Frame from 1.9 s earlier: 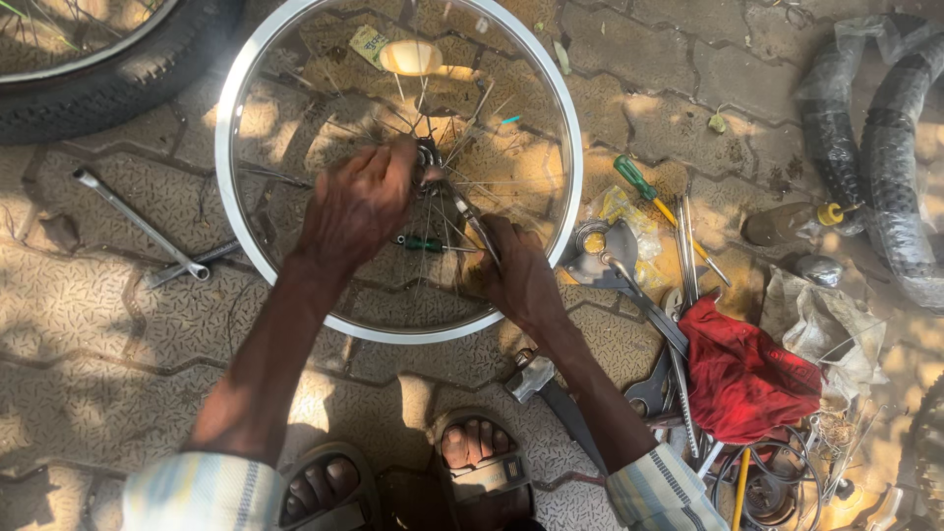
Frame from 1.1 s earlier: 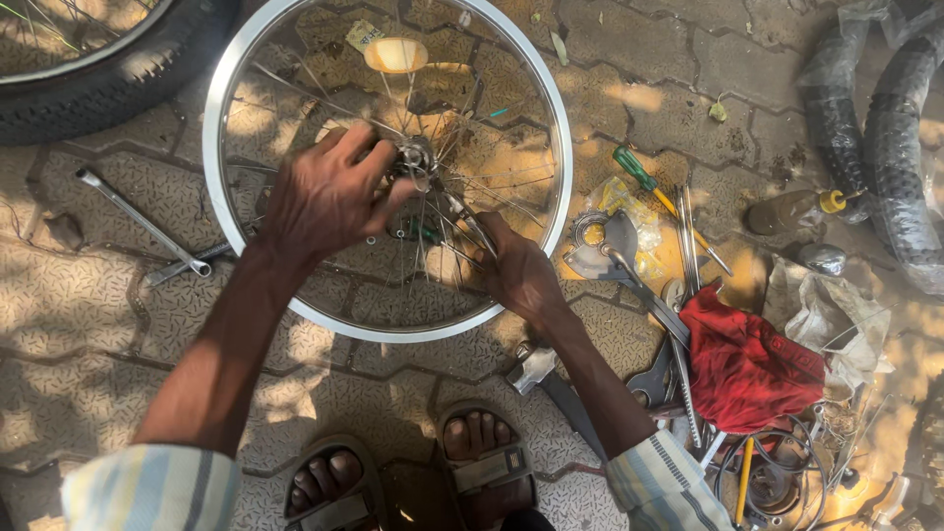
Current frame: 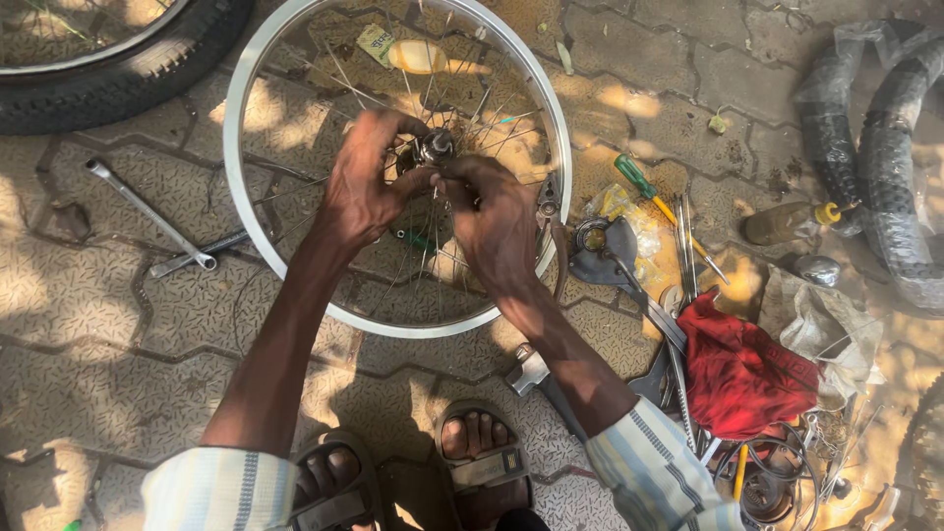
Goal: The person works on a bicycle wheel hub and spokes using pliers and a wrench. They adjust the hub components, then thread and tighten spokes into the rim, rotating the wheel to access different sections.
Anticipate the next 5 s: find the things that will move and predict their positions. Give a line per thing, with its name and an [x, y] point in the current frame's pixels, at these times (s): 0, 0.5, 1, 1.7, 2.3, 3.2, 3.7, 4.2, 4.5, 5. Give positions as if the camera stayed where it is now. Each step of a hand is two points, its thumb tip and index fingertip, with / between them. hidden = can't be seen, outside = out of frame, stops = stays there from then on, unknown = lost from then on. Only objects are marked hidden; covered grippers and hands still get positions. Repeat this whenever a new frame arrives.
silver bicycle wheel without tire: [398, 156] [403, 159] [402, 158] [401, 159] [402, 166] [409, 152] [463, 109] [462, 89] [469, 88] [475, 91]
bent metal spoke: hidden hidden [468, 172] [465, 167] [463, 162] [474, 169] [561, 185] [561, 164] [561, 154] [576, 131]
left hand: [442, 171]/[426, 129] [454, 169]/[452, 123] [455, 149]/[454, 134] [445, 157]/[453, 131] [429, 147]/[451, 133] [286, 134]/[269, 121] [354, 36]/outside outside/[399, 3] outside outside
right hand: [446, 178]/[440, 166] [475, 148]/[469, 144] [478, 230]/[454, 220] [474, 165]/[446, 167] [488, 188]/[481, 198] [490, 195]/[475, 175] [558, 198]/[552, 190] [503, 197]/[492, 205] [552, 183]/[546, 173] [575, 152]/[587, 102]

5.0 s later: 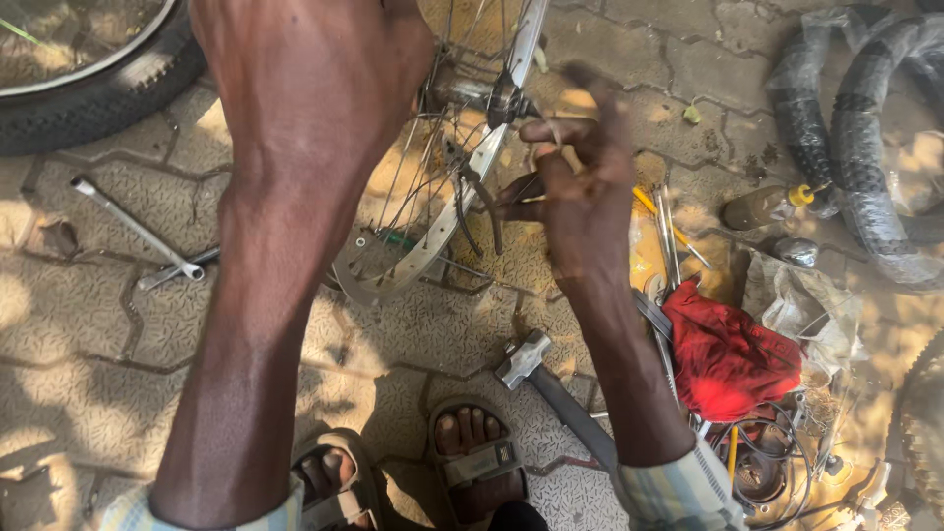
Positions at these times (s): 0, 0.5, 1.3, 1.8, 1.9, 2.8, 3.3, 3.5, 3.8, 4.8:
silver bicycle wheel without tire: [445, 91] [521, 103] [519, 120] [511, 113] [502, 112] [512, 127] [480, 107] [485, 107] [508, 121] [516, 123]
bent metal spoke: [549, 127] hidden hidden hidden [532, 156] [537, 161] [540, 163] hidden hidden hidden
left hand: [364, 0]/[379, 2] [454, 36]/[462, 16] [472, 30]/[453, 23] [451, 47]/[426, 21] [450, 55]/[414, 34] [462, 70]/[428, 11] [434, 28]/outside [445, 36]/outside [464, 53]/[434, 30] [474, 47]/[442, 20]
right hand: [548, 147]/[558, 98] [582, 129]/[568, 129] [541, 185]/[526, 173] [550, 146]/[514, 154] [529, 154]/[500, 168] [552, 151]/[531, 156] [532, 184]/[515, 189] [525, 181]/[521, 168] [523, 182]/[531, 182] [575, 160]/[556, 135]

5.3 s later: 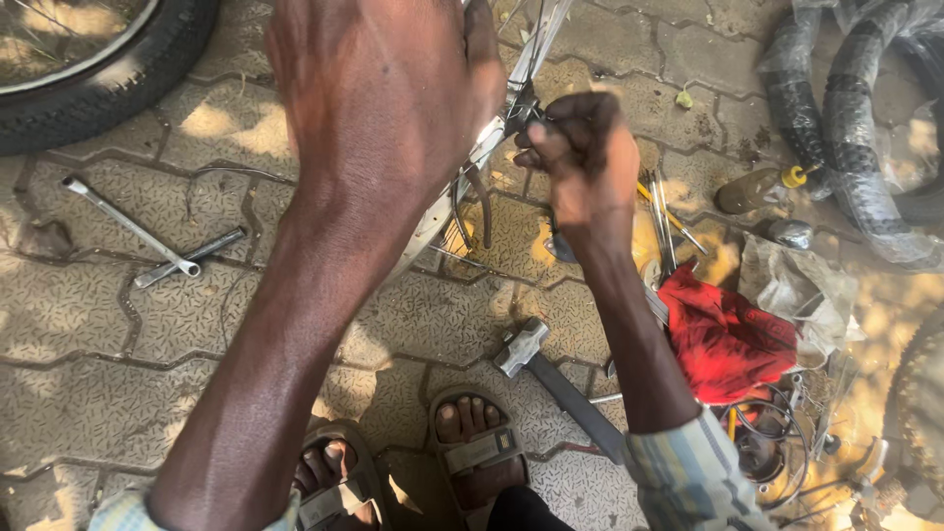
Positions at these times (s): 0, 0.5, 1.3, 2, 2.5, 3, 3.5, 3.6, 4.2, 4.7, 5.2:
silver bicycle wheel without tire: [507, 106] [497, 97] [539, 98] [516, 91] [534, 100] [520, 103] [454, 74] [447, 70] [452, 76] [501, 87] [512, 87]
left hand: [464, 32]/[435, 9] [451, 7]/outside outside/[506, 21] outside/[448, 15] [479, 36]/[457, 10] [467, 19]/outside outside outside outside outside [467, 6]/outside
right hand: [559, 119]/[548, 110] [536, 133]/[524, 103] [460, 153]/[461, 135] [470, 155]/[470, 145] [446, 178]/[466, 184] [413, 173]/[427, 184] [547, 237]/[544, 239] [589, 229]/[573, 226] [496, 128]/[505, 108] [520, 133]/[533, 122] [527, 132]/[526, 125]

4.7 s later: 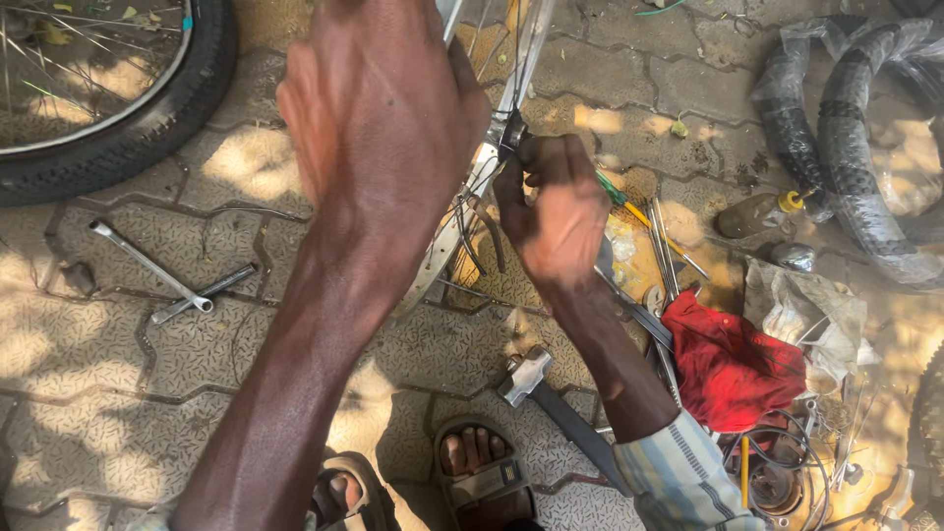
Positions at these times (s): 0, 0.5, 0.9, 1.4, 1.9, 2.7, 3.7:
silver bicycle wheel without tire: [494, 130] [504, 130] [516, 134] [528, 125] [469, 124] [463, 115] [461, 101]
metal pliers: [478, 221] [478, 221] [478, 221] [478, 221] [478, 221] [506, 247] [539, 230]
left hand: [430, 48]/[419, 28] [460, 59]/[439, 30] [459, 46]/[450, 15] [471, 54]/[465, 46] [407, 48]/[407, 48] [383, 28]/[376, 20] outside/[466, 5]
right hand: [517, 168]/[529, 158] [524, 167]/[523, 160] [524, 166]/[537, 157] [535, 174]/[542, 154] [608, 258]/[611, 261] [508, 252]/[520, 238] [520, 235]/[506, 238]

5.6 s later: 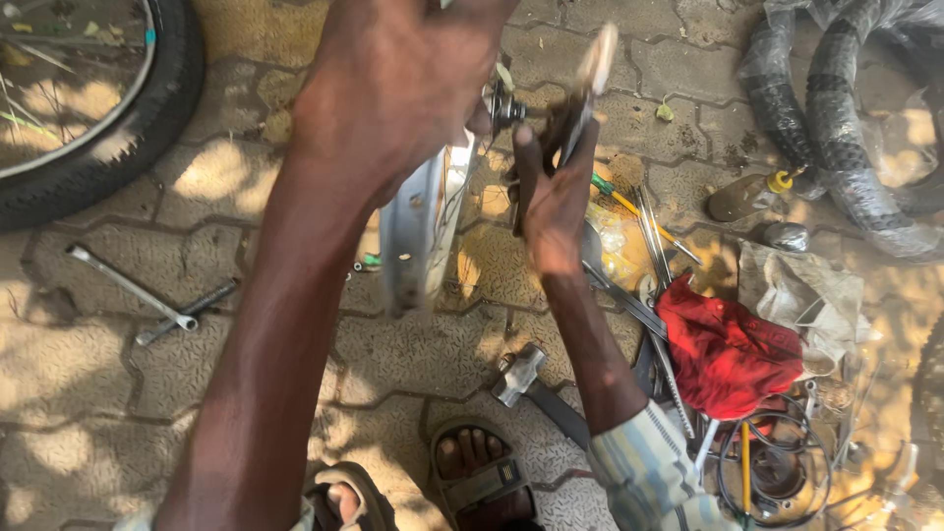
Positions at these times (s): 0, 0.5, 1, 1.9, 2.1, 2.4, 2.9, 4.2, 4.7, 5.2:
silver bicycle wheel without tire: [450, 133] [401, 106] [447, 146] [399, 98] [403, 97] [409, 97] [426, 107] [425, 114] stops
metal pliers: [572, 118] [532, 135] [546, 129] [546, 124] [553, 125] [556, 120] [575, 122] [535, 186] [518, 177] [514, 179]
right hand: [518, 135]/[552, 117] [534, 108]/[535, 101] [514, 111]/[541, 88] [495, 124]/[519, 100] [495, 128]/[523, 106] [496, 127]/[521, 103] [502, 139]/[528, 114] [548, 223]/[569, 182] [543, 220]/[562, 153] [532, 184]/[548, 171]

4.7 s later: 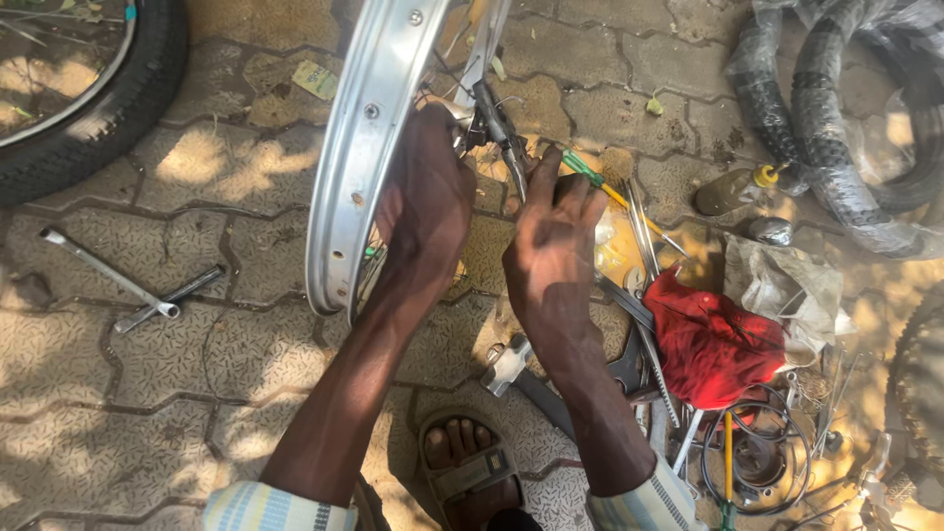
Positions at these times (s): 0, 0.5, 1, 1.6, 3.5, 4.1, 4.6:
silver bicycle wheel without tire: [425, 103] [424, 101] [419, 101] [408, 110] [450, 107] [537, 87] [529, 116]
metal pliers: [512, 156] [512, 158] [519, 146] [513, 153] [526, 141] [567, 198] [546, 229]
left hand: [454, 150]/[453, 130] [441, 153]/[443, 151] [449, 162]/[438, 153] [424, 142]/[440, 182] [388, 24]/outside [485, 68]/[492, 21] [445, 83]/[488, 7]
right hand: [534, 210]/[554, 142] [524, 173]/[540, 161] [523, 177]/[514, 194] [539, 207]/[566, 140] [514, 198]/[516, 191] [546, 261]/[544, 240] [529, 276]/[528, 261]

